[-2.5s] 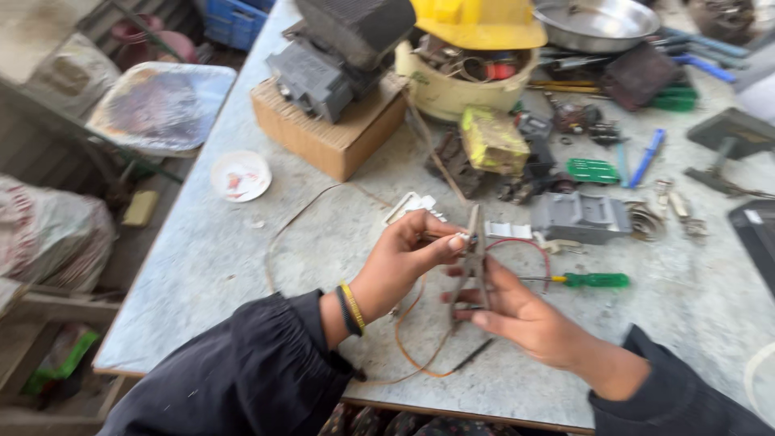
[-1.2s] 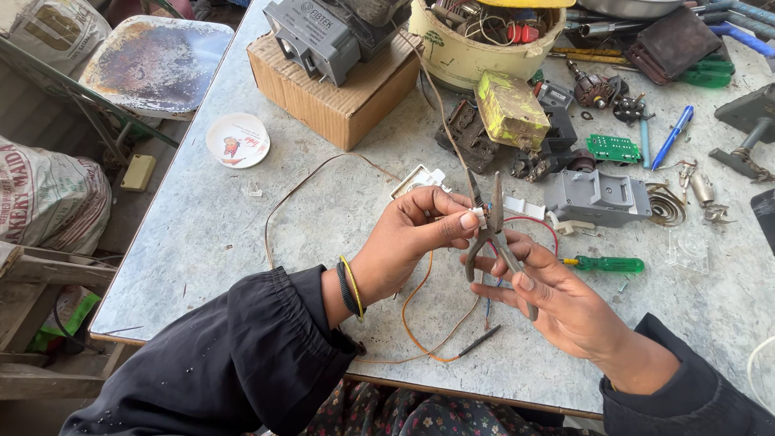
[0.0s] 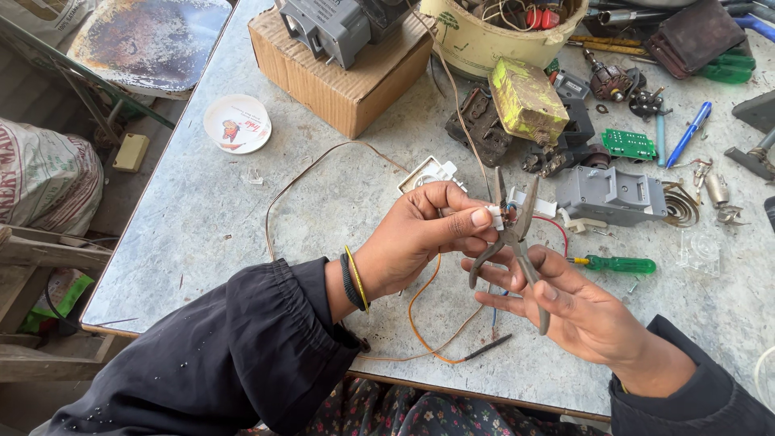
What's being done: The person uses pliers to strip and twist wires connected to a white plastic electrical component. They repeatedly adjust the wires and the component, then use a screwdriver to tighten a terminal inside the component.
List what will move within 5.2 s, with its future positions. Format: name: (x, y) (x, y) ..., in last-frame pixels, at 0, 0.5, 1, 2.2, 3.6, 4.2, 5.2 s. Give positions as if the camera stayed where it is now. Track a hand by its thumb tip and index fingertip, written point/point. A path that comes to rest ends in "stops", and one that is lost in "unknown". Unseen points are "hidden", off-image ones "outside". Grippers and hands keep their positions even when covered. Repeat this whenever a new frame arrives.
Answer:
metal needle-nose pliers: (510, 237) (515, 248) (515, 238) (524, 256) (525, 242) (529, 237) (534, 229)
small white connector with copper strips: (495, 216) (500, 232) (501, 226) (511, 253) (489, 218) stops
left hand: (477, 215)/(482, 222) (485, 232)/(473, 239) (486, 226)/(484, 228) (510, 266)/(501, 261) (484, 216)/(506, 224) (485, 217)/(502, 232) (487, 218)/(490, 243)
right hand: (542, 281)/(507, 261) (547, 281)/(515, 281) (562, 271)/(537, 285) (508, 299)/(513, 292) (553, 268)/(527, 262) (557, 264)/(534, 255) (560, 259)/(538, 256)

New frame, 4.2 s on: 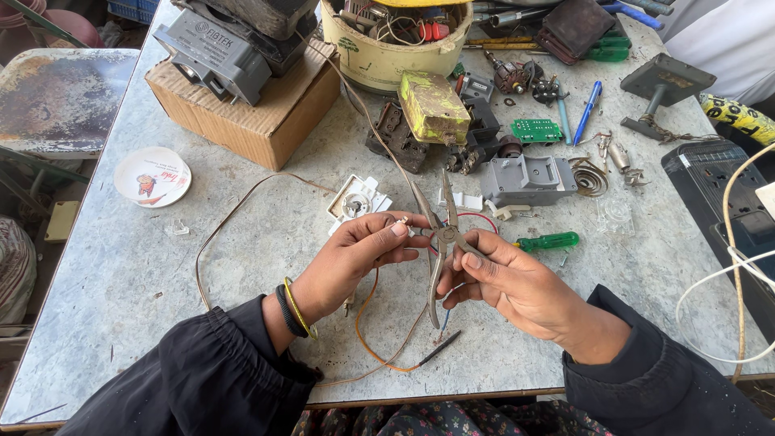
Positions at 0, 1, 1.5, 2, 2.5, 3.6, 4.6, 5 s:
left hand: (399, 226)/(422, 236) (400, 227)/(410, 250) (400, 228)/(404, 256) (403, 232)/(410, 255) (404, 234)/(411, 255) (406, 236)/(408, 259) stops

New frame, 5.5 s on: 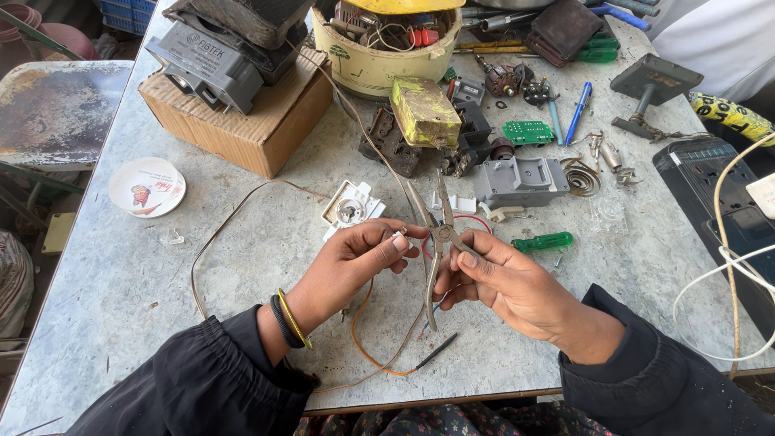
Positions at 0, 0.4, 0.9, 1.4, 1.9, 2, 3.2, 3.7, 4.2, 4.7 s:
metal needle-nose pliers: (443, 234) (443, 233) (443, 233) (444, 234) (445, 234) (444, 234) (459, 240) (414, 298) (424, 301) (424, 301)
small white connector with copper strips: (400, 235) (399, 236) (400, 236) (399, 236) (398, 236) (398, 235) (404, 229) (423, 237) (594, 126) (717, 45)
left hand: (401, 242)/(411, 260) (401, 241)/(419, 249) (402, 240)/(417, 250) (400, 241)/(416, 249) (399, 242)/(414, 250) (399, 241)/(413, 252) (394, 242)/(411, 239) (402, 251)/(410, 234) (425, 273)/(430, 231) (423, 266)/(434, 225)
right hand: (472, 255)/(453, 253) (472, 256)/(452, 253) (472, 255)/(453, 254) (471, 257)/(451, 254) (471, 257)/(453, 256) (472, 257)/(453, 257) (471, 267)/(449, 254) (435, 299)/(447, 274) (539, 176)/(543, 169) (713, 61)/(714, 50)

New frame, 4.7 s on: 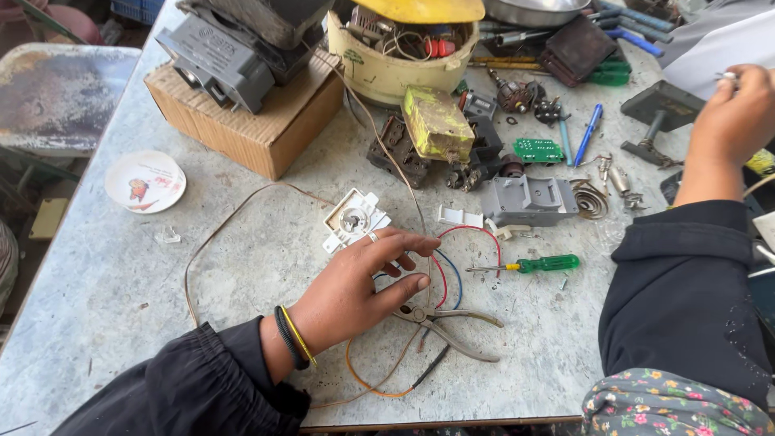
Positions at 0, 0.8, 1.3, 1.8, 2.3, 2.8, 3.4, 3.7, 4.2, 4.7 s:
small white connector with copper strips: (724, 76) (682, 40) (406, 237) (416, 253) (420, 253) (416, 252) stops
left hand: (423, 285)/(436, 244) (420, 272)/(428, 237) (395, 249)/(412, 232) (398, 252)/(416, 244) (402, 253)/(417, 244) stops
right hand: (720, 91)/(721, 81) (681, 58)/(676, 48) (410, 251)/(405, 245) (415, 286)/(413, 267) (419, 276)/(419, 261) (422, 273)/(418, 257) stops

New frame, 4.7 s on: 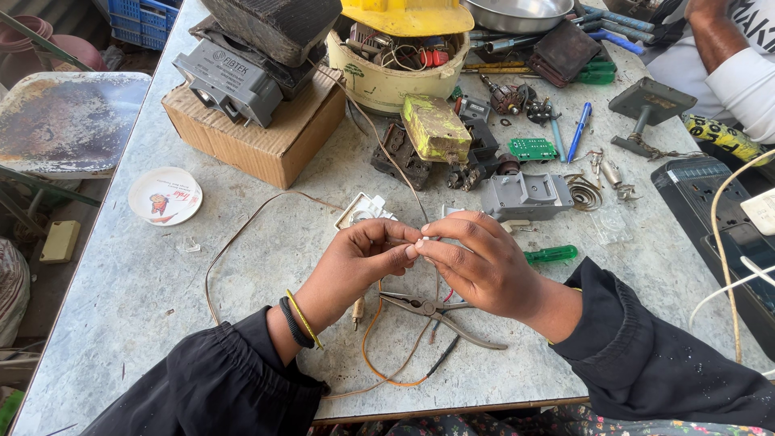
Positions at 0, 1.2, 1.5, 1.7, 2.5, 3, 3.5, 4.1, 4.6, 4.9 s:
small white connector with copper strips: (421, 241) (423, 241) (423, 235) (427, 236) (432, 254) (427, 251) (425, 251) (427, 243) (422, 246) (465, 223)
left hand: (410, 250)/(420, 240) (410, 250)/(419, 238) (404, 252)/(414, 242) (403, 250)/(416, 245) (419, 271)/(425, 243) (414, 262)/(420, 243) (413, 259)/(414, 249) (406, 248)/(416, 255) (416, 258)/(419, 267) (427, 273)/(432, 270)

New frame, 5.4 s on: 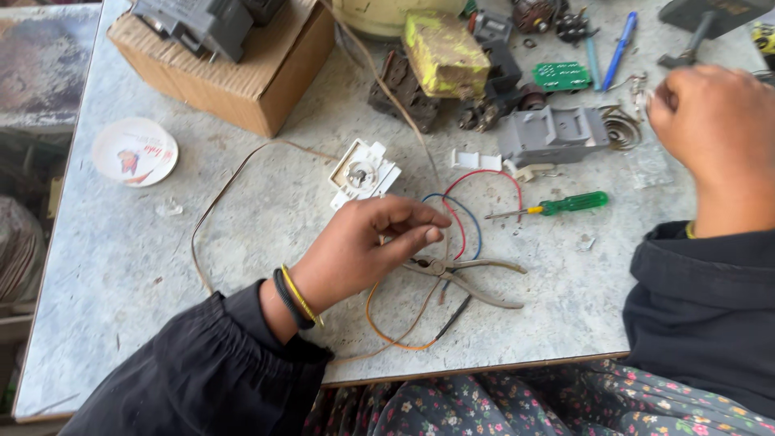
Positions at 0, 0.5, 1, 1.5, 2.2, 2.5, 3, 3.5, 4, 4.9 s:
metal needle-nose pliers: (438, 266) (434, 277) (429, 275) (445, 275) (470, 240) (484, 204) (475, 206) (477, 232) (497, 210) (498, 209)
white plastic timer housing with colored wires: (362, 173) (362, 173) (357, 185) (377, 186) (356, 162) (350, 172) (361, 189) (408, 252) (429, 226) (435, 228)
left hand: (437, 238)/(447, 222) (382, 196)/(387, 173) (366, 226)/(345, 151) (386, 217)/(367, 153) (323, 160)/(338, 106) (346, 183)/(356, 128) (396, 235)/(362, 143) (435, 305)/(414, 200) (424, 279)/(402, 161) (415, 249)/(424, 199)
right hand: (655, 98)/(671, 99) (464, 286)/(466, 259) (464, 319)/(452, 262) (475, 303)/(456, 262) (479, 264)/(483, 224) (488, 233)/(492, 199) (486, 228)/(465, 216) (465, 277)/(450, 230) (474, 238)/(471, 216) (474, 244)/(476, 218)

